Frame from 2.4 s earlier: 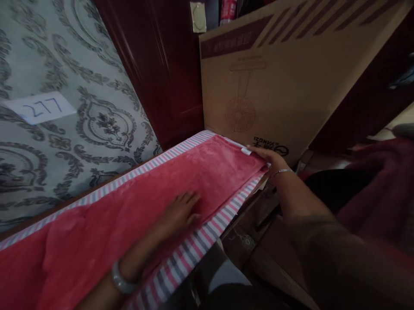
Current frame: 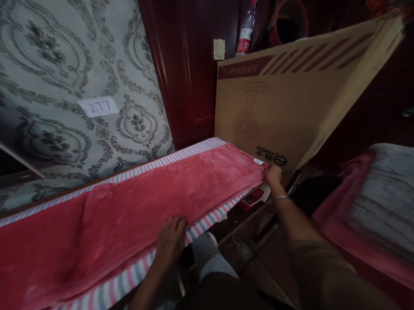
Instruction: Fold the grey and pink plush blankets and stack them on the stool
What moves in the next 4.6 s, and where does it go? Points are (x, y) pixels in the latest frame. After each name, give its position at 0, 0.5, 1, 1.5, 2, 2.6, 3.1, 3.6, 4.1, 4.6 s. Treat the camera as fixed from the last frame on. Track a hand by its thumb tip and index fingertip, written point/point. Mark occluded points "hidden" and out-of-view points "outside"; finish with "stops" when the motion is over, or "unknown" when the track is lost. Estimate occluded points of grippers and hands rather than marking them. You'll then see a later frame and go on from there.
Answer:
left hand: (179, 227)/(186, 223) (181, 229)/(186, 224) (180, 220)/(183, 218) (178, 224)/(175, 207) (175, 208)/(173, 200) (185, 196)/(179, 184) (183, 196)/(179, 184) (202, 201)/(201, 186) (202, 204)/(203, 190) (187, 235)/(190, 216)
right hand: (265, 168)/(267, 167) (247, 164)/(249, 156) (223, 181)/(225, 172) (220, 181)/(222, 172) (212, 195)/(212, 184) (203, 192)/(201, 180) (212, 210)/(209, 197) (223, 171)/(226, 162) (237, 178)/(242, 171) (238, 181)/(243, 174)

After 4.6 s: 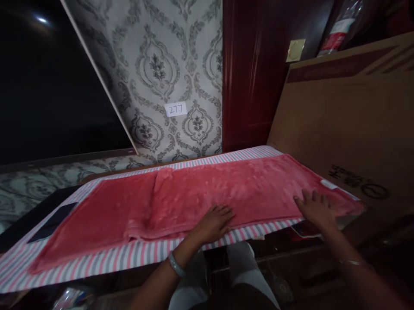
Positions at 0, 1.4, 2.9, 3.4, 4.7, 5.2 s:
left hand: (231, 228)/(235, 213) (194, 237)/(197, 223) (167, 227)/(173, 223) (166, 235)/(171, 232) (207, 216)/(206, 201) (206, 218)/(206, 205)
right hand: (296, 196)/(304, 191) (232, 200)/(230, 197) (235, 222)/(227, 216) (240, 226)/(233, 225) (252, 206)/(254, 193) (288, 213)/(276, 205)

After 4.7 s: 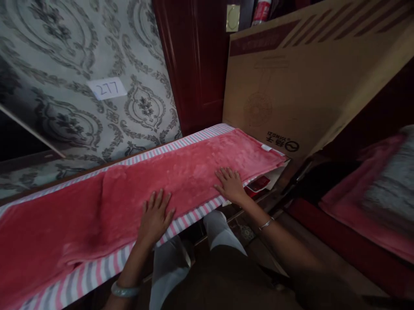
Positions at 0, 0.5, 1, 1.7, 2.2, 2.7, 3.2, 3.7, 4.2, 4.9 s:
pink plush blanket: (155, 191) (155, 191) (155, 191) (155, 191) (155, 191) (155, 191) (155, 191) (155, 191) (155, 191) (144, 205)
left hand: (172, 207)/(169, 193) (170, 209)/(170, 196) (169, 209)/(169, 196) (168, 209)/(169, 196) (169, 210)/(170, 197) (172, 213)/(171, 198) (163, 201)/(159, 187) (156, 218)/(154, 202) (150, 236)/(150, 220) (72, 276)/(77, 280)
right hand: (212, 184)/(213, 171) (240, 180)/(231, 177) (244, 175)/(239, 175) (265, 167)/(256, 164) (247, 167)/(247, 157) (212, 177)/(210, 166) (209, 186)/(205, 175) (211, 186)/(208, 175) (210, 187)/(208, 176) (169, 214)/(162, 207)

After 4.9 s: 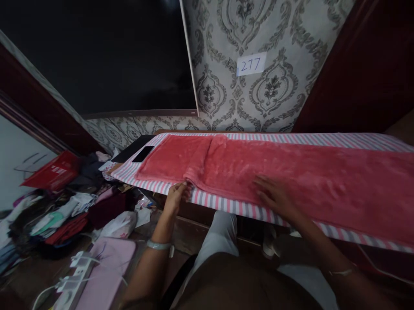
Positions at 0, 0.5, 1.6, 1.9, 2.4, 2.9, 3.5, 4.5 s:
left hand: (189, 182)/(188, 186) (186, 172)/(181, 172) (182, 166)/(178, 166) (177, 175)/(174, 177) (171, 177)/(166, 178) (190, 186)/(194, 182) (191, 179)/(198, 169) (223, 171)/(217, 157)
right hand: (257, 191)/(250, 181) (231, 200)/(225, 188) (231, 199)/(225, 186) (226, 198)/(221, 184) (209, 204)/(202, 188) (215, 191)/(209, 188) (224, 182)/(219, 174) (230, 200)/(224, 189)

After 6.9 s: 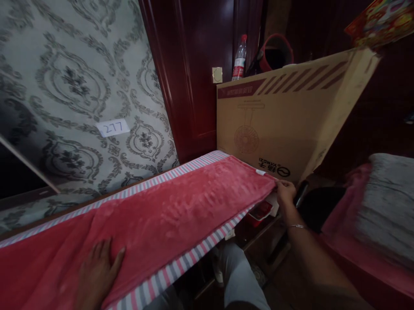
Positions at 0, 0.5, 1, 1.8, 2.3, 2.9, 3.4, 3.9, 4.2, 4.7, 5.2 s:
pink plush blanket: (146, 224) (146, 224) (134, 234) (96, 267) (100, 264) (107, 253) (117, 243) (120, 248) stops
left hand: (123, 253)/(116, 240) (121, 253)/(117, 242) (115, 230)/(124, 226) (143, 212)/(150, 211) (153, 218)/(147, 207) (157, 232)/(146, 219) (158, 235)/(146, 221) (161, 233)/(145, 221) (163, 239)/(145, 226) (165, 256)/(149, 231) (165, 258)/(153, 230)
right hand: (273, 179)/(274, 182) (264, 177)/(268, 178) (198, 166)/(196, 153) (161, 234)/(146, 221) (164, 246)/(145, 238) (183, 196)/(177, 192) (183, 187)/(180, 181) (158, 188)/(156, 184) (152, 190)/(154, 190) (150, 194)/(155, 193) (150, 194)/(153, 195)

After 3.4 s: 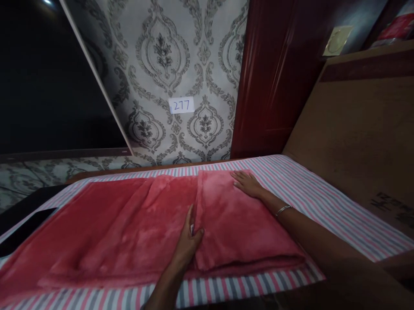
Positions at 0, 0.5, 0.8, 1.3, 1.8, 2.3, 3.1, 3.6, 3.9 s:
left hand: (204, 229)/(192, 205) (209, 231)/(191, 205) (211, 239)/(191, 210) (210, 258)/(195, 218) (210, 262)/(200, 220) (203, 254)/(196, 220) unknown
right hand: (233, 183)/(230, 174) (206, 174)/(204, 169) (200, 174)/(201, 175) (197, 177)/(201, 178) (197, 177)/(199, 179) (228, 182)/(225, 167) (285, 254)/(283, 220) (297, 255)/(284, 222) (294, 255)/(284, 223)

